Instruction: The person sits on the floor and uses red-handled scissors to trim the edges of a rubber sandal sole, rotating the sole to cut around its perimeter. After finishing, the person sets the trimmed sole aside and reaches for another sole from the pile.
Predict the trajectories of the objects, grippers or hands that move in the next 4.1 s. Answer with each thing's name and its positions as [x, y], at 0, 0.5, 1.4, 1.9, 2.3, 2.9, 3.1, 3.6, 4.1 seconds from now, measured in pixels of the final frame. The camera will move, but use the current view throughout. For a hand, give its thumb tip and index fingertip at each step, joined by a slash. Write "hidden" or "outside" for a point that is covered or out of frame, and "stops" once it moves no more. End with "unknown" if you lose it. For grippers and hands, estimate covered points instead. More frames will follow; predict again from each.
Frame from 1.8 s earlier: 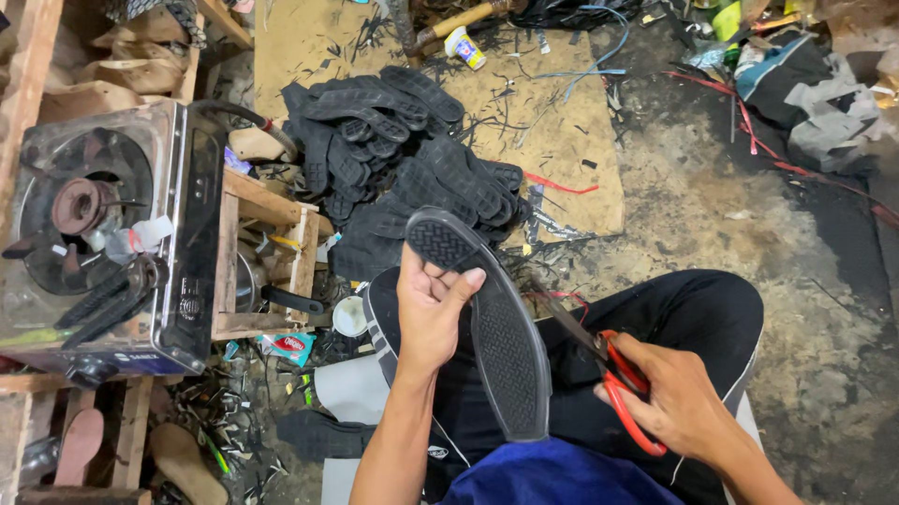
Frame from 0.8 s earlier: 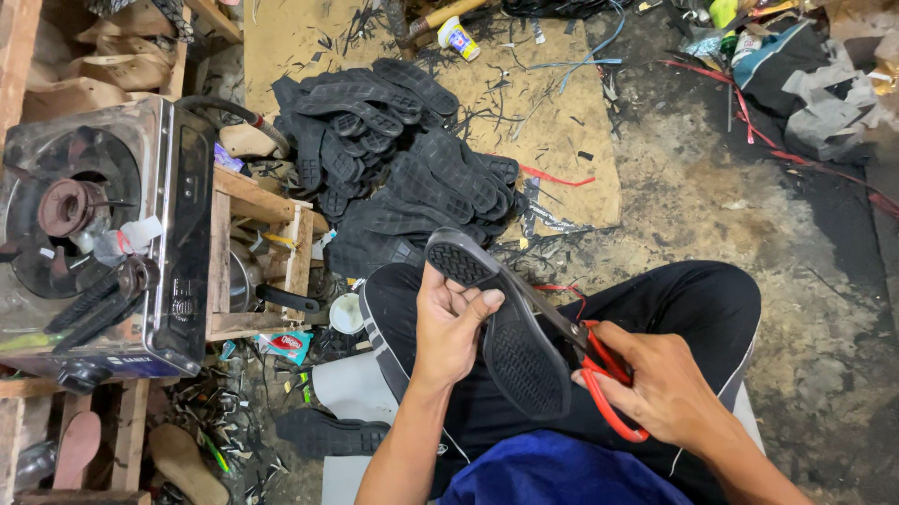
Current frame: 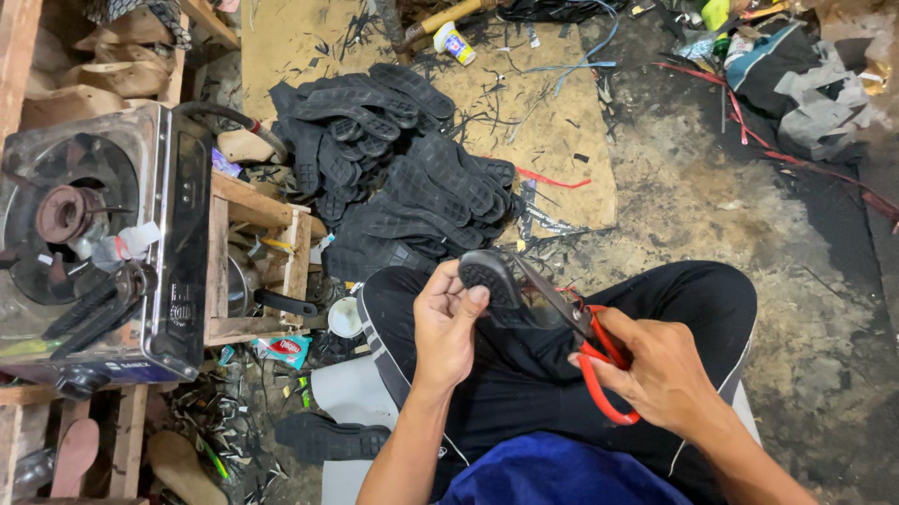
red-handled scissors: [583, 331] [560, 315] [581, 326] [587, 330] [572, 319] [613, 300] [609, 297] [581, 308] [529, 280]
black rubber sandal sole: [508, 292] [509, 305] [481, 273] [473, 276] [470, 271] [457, 264] [467, 254] [422, 233] [421, 224]
left hand: [483, 290]/[482, 267] [497, 303]/[497, 284] [478, 279]/[483, 237] [460, 284]/[474, 246] [459, 281]/[474, 248] [449, 273]/[458, 254] [460, 266]/[461, 239] [451, 257]/[435, 209] [444, 242]/[419, 197]
right hand: [574, 361]/[590, 317] [541, 382]/[584, 302] [565, 388]/[611, 322] [577, 391]/[616, 332] [559, 379]/[600, 305] [604, 338]/[626, 288] [597, 333]/[615, 294] [559, 346]/[598, 326] [504, 338]/[549, 262]

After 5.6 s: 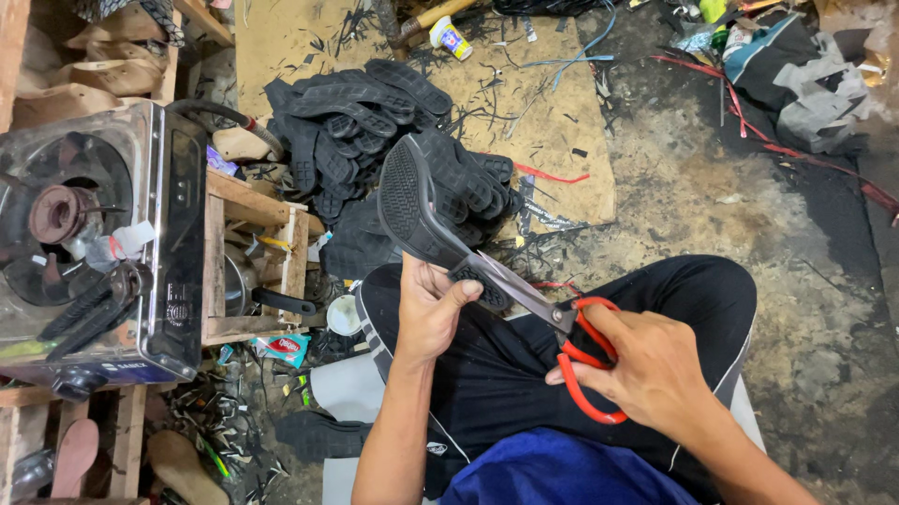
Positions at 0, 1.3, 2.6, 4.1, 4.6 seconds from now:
red-handled scissors: [565, 325] [580, 340] [569, 333] [575, 297] [567, 291]
black rubber sandal sole: [433, 236] [442, 245] [463, 250] [487, 265] [503, 265]
left hand: [480, 282]/[434, 207] [475, 274]/[444, 225] [475, 259]/[467, 232] [475, 256]/[458, 222] [496, 255]/[480, 222]
right hand: [549, 377]/[586, 316] [570, 367]/[599, 346] [569, 364]/[590, 351] [563, 356]/[594, 288] [551, 341]/[589, 282]

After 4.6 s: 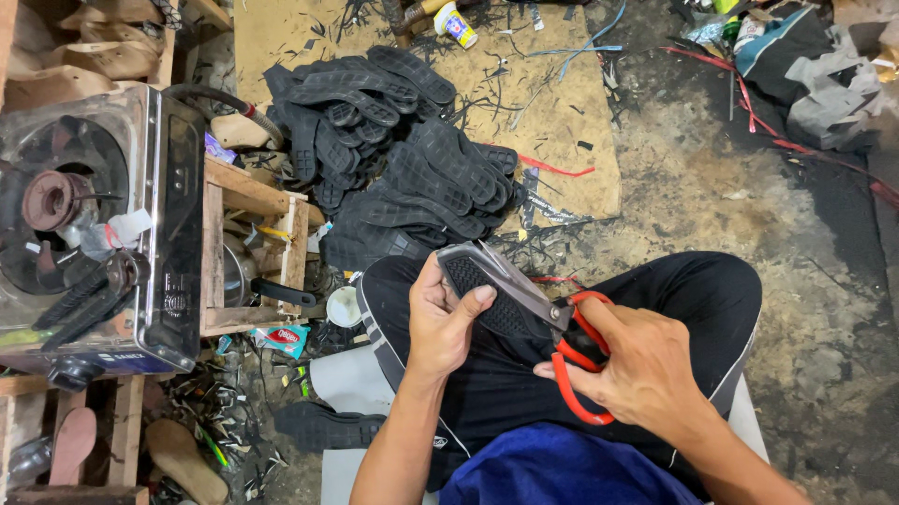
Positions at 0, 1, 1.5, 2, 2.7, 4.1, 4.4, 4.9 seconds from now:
red-handled scissors: [559, 324] [570, 327] [577, 327] [581, 330] [604, 328] [620, 335] [584, 343] [592, 343]
black rubber sandal sole: [499, 299] [516, 317] [518, 312] [496, 315] [505, 308] [485, 313] [511, 318] [517, 332]
left hand: [491, 289]/[477, 255] [497, 291]/[496, 274] [497, 288]/[499, 267] [493, 312]/[491, 293] [511, 306]/[506, 284] [484, 308]/[480, 292] [499, 310]/[492, 286] [488, 303]/[489, 283]
right hand: [542, 372]/[581, 316] [553, 378]/[590, 320] [561, 378]/[601, 331] [564, 392]/[603, 310] [589, 385]/[636, 323] [595, 397]/[636, 322] [569, 408]/[615, 344] [577, 404]/[609, 339]

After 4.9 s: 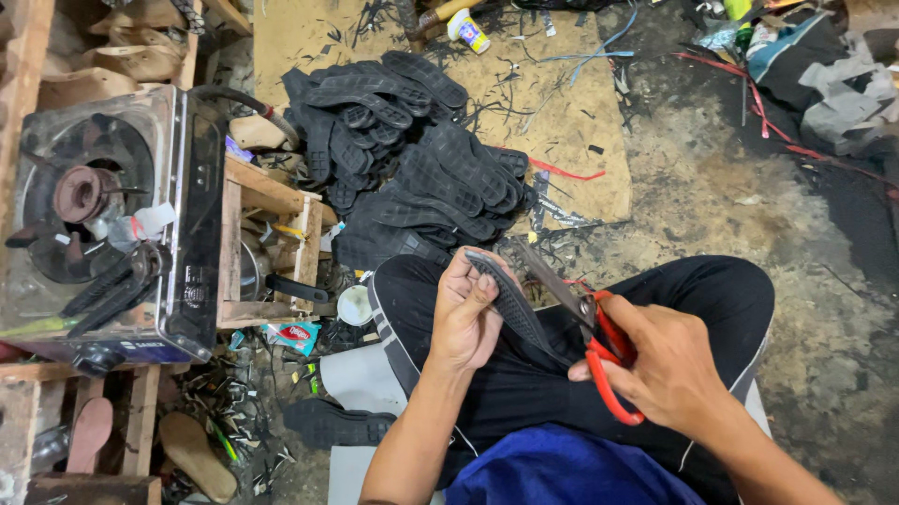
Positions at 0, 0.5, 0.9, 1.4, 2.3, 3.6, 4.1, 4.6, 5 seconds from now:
red-handled scissors: [587, 323] [572, 333] [580, 326] [572, 327] [626, 304] [569, 281] [571, 286] [579, 297] [586, 310]
black rubber sandal sole: [517, 309] [513, 301] [510, 301] [514, 304] [485, 181] [491, 240] [495, 239] [478, 229] [487, 233]
left hand: [491, 280]/[492, 264] [480, 274]/[479, 260] [479, 277]/[476, 261] [491, 281]/[486, 264] [463, 245]/[450, 213] [522, 259]/[514, 234] [525, 253]/[519, 230] [514, 256]/[500, 232] [506, 255]/[492, 224]
right hand: [571, 377]/[603, 320] [555, 384]/[595, 336] [563, 379]/[602, 324] [561, 378]/[601, 333] [604, 326]/[618, 321] [549, 321]/[589, 269] [549, 326]/[586, 277] [557, 336]/[596, 291] [572, 346]/[605, 327]

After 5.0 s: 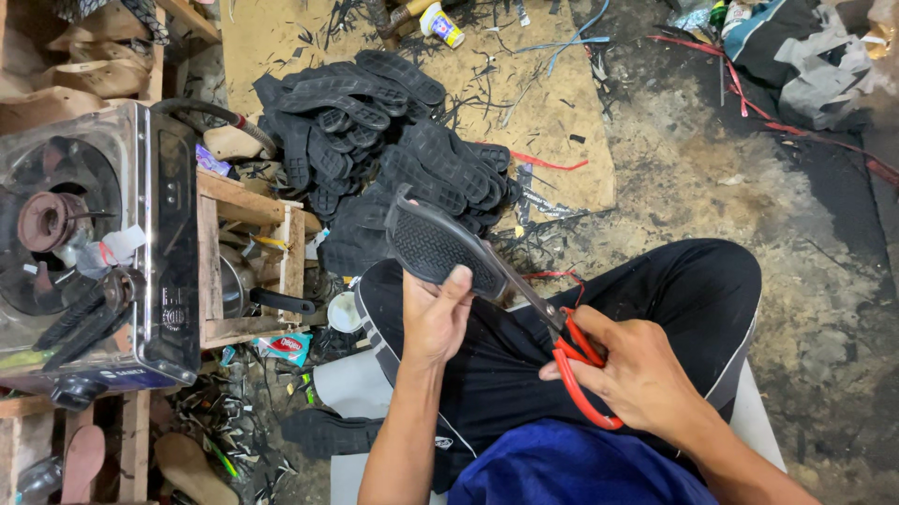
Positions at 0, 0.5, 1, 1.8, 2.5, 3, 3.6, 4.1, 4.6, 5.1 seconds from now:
red-handled scissors: [559, 328] [550, 329] [552, 327] [539, 335] [557, 329] [555, 330] [547, 329] [584, 281] [582, 279] [567, 316]
black rubber sandal sole: [438, 247] [437, 258] [438, 255] [420, 251] [414, 258] [418, 262] [438, 289] [503, 263] [506, 254] [496, 287]
left hand: [461, 272]/[444, 235] [459, 277]/[425, 235] [461, 277]/[430, 231] [447, 283]/[413, 226] [406, 266]/[392, 219] [416, 279]/[406, 237] [427, 292]/[407, 235] [495, 281]/[481, 251] [506, 262]/[488, 226] [491, 301]/[478, 262]
right hand: [545, 374]/[583, 347] [534, 379]/[571, 313] [535, 374]/[579, 327] [523, 386]/[553, 319] [538, 369]/[565, 339] [537, 371]/[568, 343] [534, 365]/[557, 333] [541, 330]/[548, 307] [557, 307]/[560, 297] [553, 343]/[562, 329]

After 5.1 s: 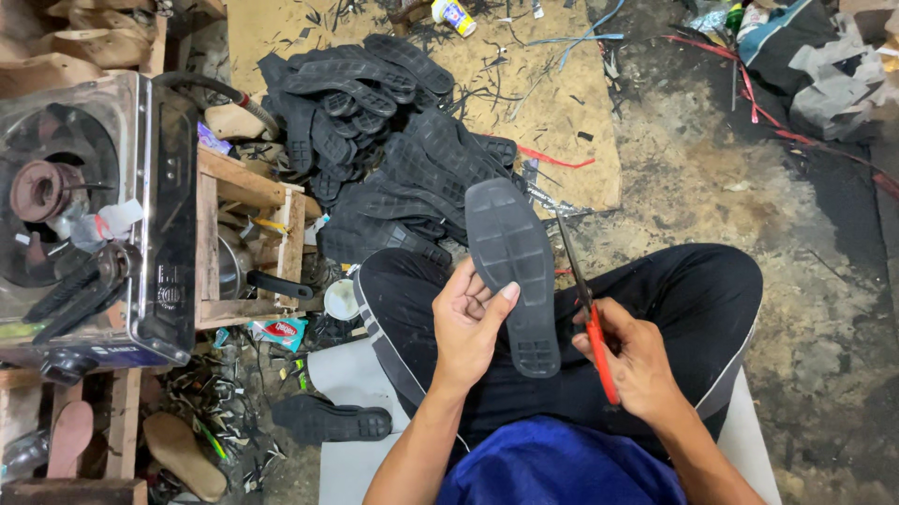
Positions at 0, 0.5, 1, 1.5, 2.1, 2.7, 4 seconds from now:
red-handled scissors: [589, 310] [600, 288] [577, 301] [641, 346] [629, 334] [660, 328] [594, 367]
black rubber sandal sole: [515, 276] [466, 276] [332, 417] [343, 425] stops
black rubber sandal sole: hidden hidden hidden [445, 173] [460, 181] [505, 219] [460, 297]
left hand: [515, 290]/[502, 248] [400, 291]/[386, 257] [265, 440]/[214, 462] [482, 192]/[473, 170] [478, 185]/[472, 175] [510, 231]/[491, 193] [498, 312]/[468, 277]
right hand: [574, 338]/[582, 324] [580, 310]/[580, 307] [572, 316]/[566, 317] [630, 360]/[618, 369] [608, 373]/[609, 357] [628, 370]/[639, 363] [588, 395]/[597, 358]

